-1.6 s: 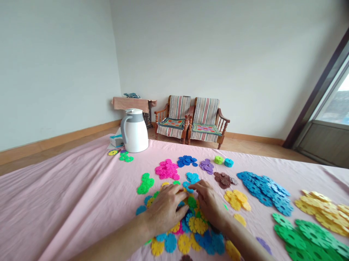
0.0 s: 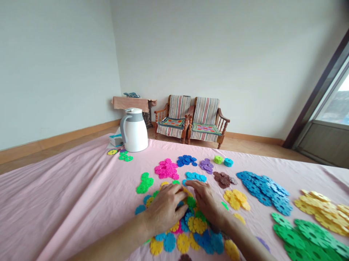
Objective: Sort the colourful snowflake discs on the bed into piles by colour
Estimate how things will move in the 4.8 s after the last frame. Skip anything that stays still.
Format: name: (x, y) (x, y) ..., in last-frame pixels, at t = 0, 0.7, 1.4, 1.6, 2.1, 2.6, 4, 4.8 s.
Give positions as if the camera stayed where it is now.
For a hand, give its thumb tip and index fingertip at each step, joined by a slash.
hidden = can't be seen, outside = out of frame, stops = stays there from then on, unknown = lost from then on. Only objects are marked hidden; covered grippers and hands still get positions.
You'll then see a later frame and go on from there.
light blue snowflake disc: hidden hidden (219, 210) (214, 204) (202, 187) stops
left hand: (188, 207)/(191, 200) (187, 206)/(191, 199) (184, 199)/(192, 198) (184, 200)/(192, 198) (184, 201)/(191, 198) (183, 196)/(189, 194) (184, 201)/(189, 198) (184, 202)/(190, 198)
right hand: (196, 192)/(184, 184) (207, 190)/(196, 188) (227, 217)/(218, 210) (219, 206)/(217, 208) (215, 191)/(215, 194) (228, 219)/(222, 213) (212, 189)/(213, 191) (209, 194)/(210, 199)

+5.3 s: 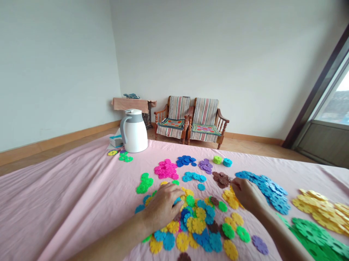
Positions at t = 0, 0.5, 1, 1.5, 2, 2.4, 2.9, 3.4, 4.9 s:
brown snowflake disc: (214, 201) (214, 200) (217, 196) (222, 184) hidden hidden hidden hidden hidden
green snowflake disc: hidden hidden (212, 202) (212, 202) (213, 201) (196, 193) (173, 184) hidden hidden
green snowflake disc: (222, 207) (222, 207) (222, 207) (222, 207) (222, 207) (222, 207) (222, 207) (222, 207) (144, 176)
left hand: (183, 202)/(189, 197) (183, 203)/(188, 198) (183, 203)/(188, 197) (183, 203)/(189, 197) (183, 204)/(189, 197) (188, 203)/(192, 196) (171, 185)/(174, 186) (153, 176)/(157, 177) (143, 176)/(148, 177)
right hand: (233, 182)/(233, 192) (219, 203)/(219, 200) (220, 197)/(217, 200) (222, 181)/(220, 186) (217, 204)/(213, 199) (210, 203)/(211, 203) (202, 195)/(202, 200) (219, 193)/(220, 195) (212, 205)/(209, 202)

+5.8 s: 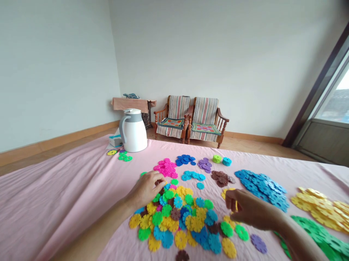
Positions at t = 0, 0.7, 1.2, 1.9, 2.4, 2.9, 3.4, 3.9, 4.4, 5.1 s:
yellow snowflake disc: (229, 220) (239, 193) hidden hidden hidden hidden hidden hidden hidden hidden
brown snowflake disc: hidden hidden hidden hidden hidden hidden hidden (213, 214) (213, 212) (227, 201)
left hand: (165, 181)/(166, 187) (167, 182)/(167, 188) (167, 182)/(166, 188) (167, 183)/(166, 188) (207, 242)/(210, 236) (230, 245)/(230, 244) (248, 253)/(245, 248) (195, 216)/(198, 219) (190, 208)/(194, 213) (189, 207)/(194, 211)
right hand: (237, 213)/(231, 209) (243, 199)/(237, 197) unknown

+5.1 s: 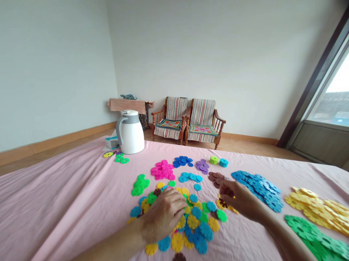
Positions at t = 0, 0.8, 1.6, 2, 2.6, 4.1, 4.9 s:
green snowflake disc: (221, 215) (221, 215) (221, 215) (221, 215) hidden (211, 204) (206, 206)
brown snowflake disc: (224, 202) hidden hidden hidden (236, 213) stops
brown snowflake disc: (215, 215) (214, 213) hidden hidden (225, 196) stops
light blue snowflake disc: (212, 207) (212, 207) (207, 205) (207, 197) (197, 196) (202, 185) (202, 185)
right hand: (225, 198)/(224, 200) (217, 214)/(217, 210) (216, 206)/(209, 200) (211, 196)/(213, 198) (199, 201)/(193, 200) (212, 208)/(208, 203) (212, 209)/(210, 206)

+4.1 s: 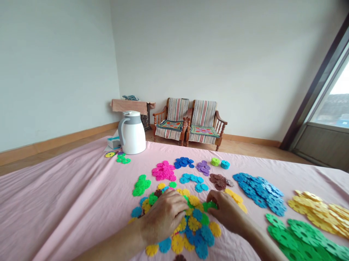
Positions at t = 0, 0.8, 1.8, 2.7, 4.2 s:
green snowflake disc: (212, 206) (207, 208) (165, 180) hidden hidden
left hand: (187, 212)/(191, 215) (187, 211)/(192, 214) (164, 183)/(166, 182) (137, 206)/(145, 202) (175, 185)/(179, 186)
right hand: (213, 210)/(209, 205) (213, 211)/(211, 208) (198, 194)/(200, 200) (204, 194)/(205, 199) (201, 196)/(200, 200)

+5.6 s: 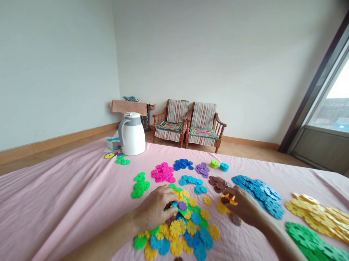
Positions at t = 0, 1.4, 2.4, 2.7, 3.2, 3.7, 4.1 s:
brown snowflake disc: (236, 219) (234, 215) (229, 189) hidden hidden hidden hidden
brown snowflake disc: (225, 200) (219, 189) hidden hidden hidden hidden hidden
right hand: (227, 200)/(223, 197) (238, 215)/(234, 212) (238, 191)/(230, 192) (238, 192)/(229, 193) (229, 190)/(228, 191) (217, 197)/(220, 190) (225, 199)/(222, 199)

